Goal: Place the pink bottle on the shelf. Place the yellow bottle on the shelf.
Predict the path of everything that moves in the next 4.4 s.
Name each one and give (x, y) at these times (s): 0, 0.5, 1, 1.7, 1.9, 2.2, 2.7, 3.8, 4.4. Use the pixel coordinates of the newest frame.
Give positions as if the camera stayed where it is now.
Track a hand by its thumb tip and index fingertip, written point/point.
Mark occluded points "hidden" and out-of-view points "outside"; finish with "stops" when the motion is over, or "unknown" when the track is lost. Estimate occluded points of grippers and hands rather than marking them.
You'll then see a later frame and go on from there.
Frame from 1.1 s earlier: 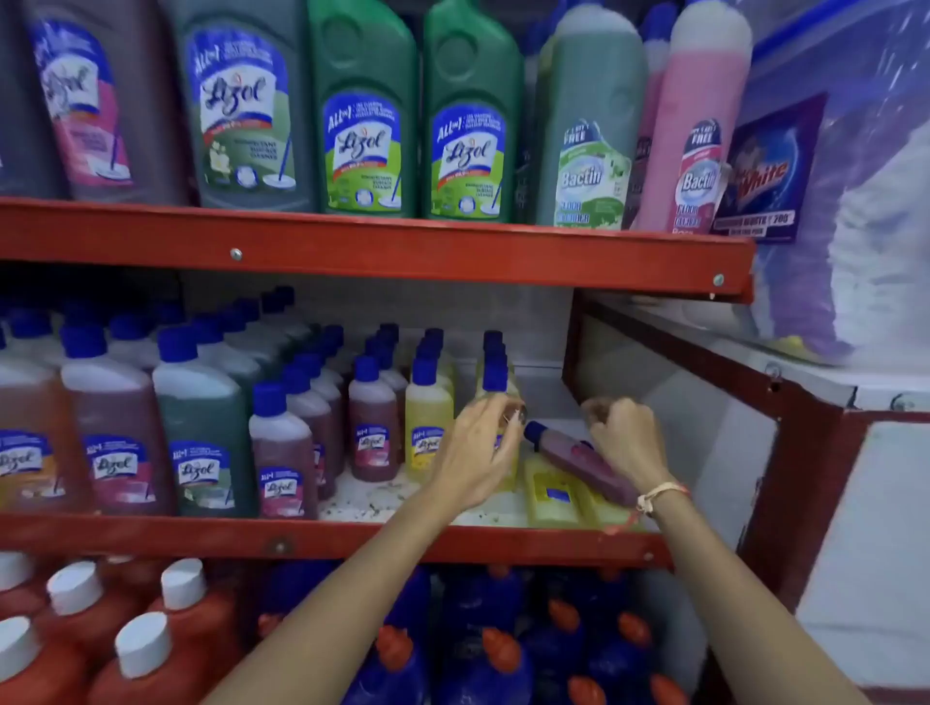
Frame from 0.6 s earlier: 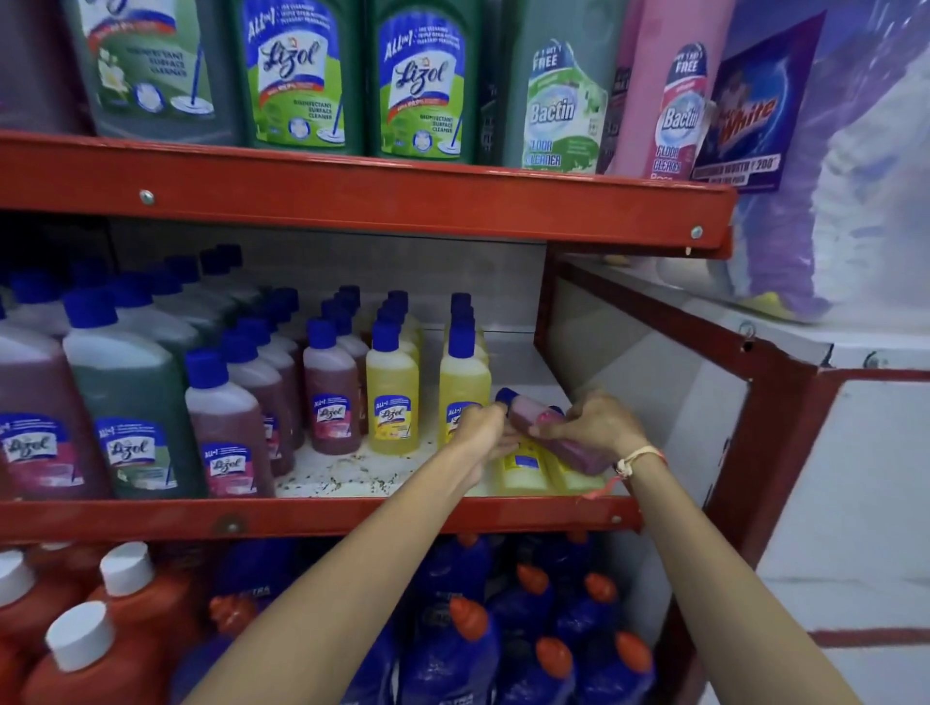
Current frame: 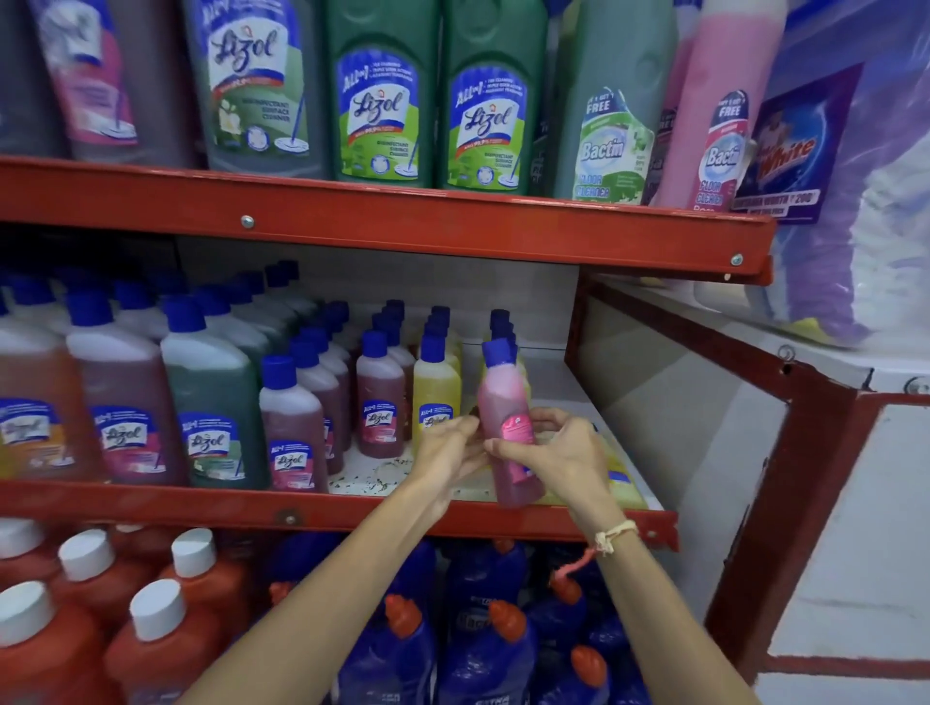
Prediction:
small pink Lizol bottle with blue cap: (509, 429) (396, 419) (390, 417) (376, 414) stops
small yellow Lizol bottle with blue cap: (552, 467) (552, 467) (552, 467) (552, 467) (552, 467) (552, 467) (558, 449) (455, 425) (436, 423)
left hand: (477, 425)/(491, 427) (364, 410)/(392, 421) (359, 435)/(383, 429) (340, 438)/(365, 441) (357, 455)/(372, 446) (483, 469)/(493, 479) (563, 479)/(539, 464) (429, 472)/(438, 448) (417, 470)/(418, 439)
right hand: (485, 444)/(524, 421) (364, 443)/(419, 415) (378, 448)/(407, 426) (386, 451)/(401, 425) (397, 456)/(410, 437) (577, 450)/(569, 450) (581, 452)/(586, 464) (428, 439)/(473, 435) (438, 435)/(453, 418)

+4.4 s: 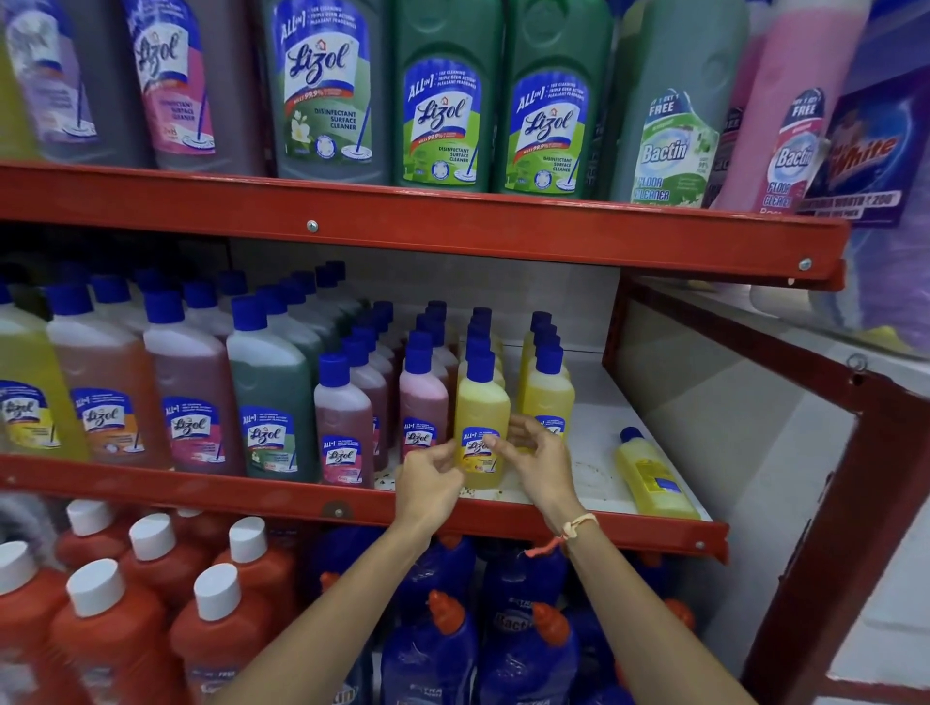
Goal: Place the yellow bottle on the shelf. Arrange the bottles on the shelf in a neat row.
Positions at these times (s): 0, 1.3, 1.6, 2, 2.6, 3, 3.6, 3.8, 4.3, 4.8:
small pink Lizol bottle with blue cap: (423, 410) (423, 410) (423, 410) (423, 410) (423, 410) (423, 410) (414, 425) (407, 430) stops
small yellow Lizol bottle with blue cap: (652, 475) (612, 440) (569, 437) (559, 436) (553, 434) stops
left hand: (463, 469)/(463, 438) (602, 473)/(583, 446) (557, 471)/(546, 437) (519, 480)/(540, 453) (527, 479)/(528, 440) (392, 455)/(393, 429) (386, 463)/(392, 434) (375, 468)/(384, 442) (383, 482)/(385, 453) (451, 434)/(488, 455)
right hand: (483, 435)/(497, 419) (614, 458)/(629, 439) (572, 461)/(587, 436) (544, 446)/(564, 422) (558, 451)/(566, 419) (481, 453)/(472, 436) (453, 436)/(423, 443) (446, 442)/(416, 446) (438, 450)/(427, 470) (511, 440)/(481, 464)

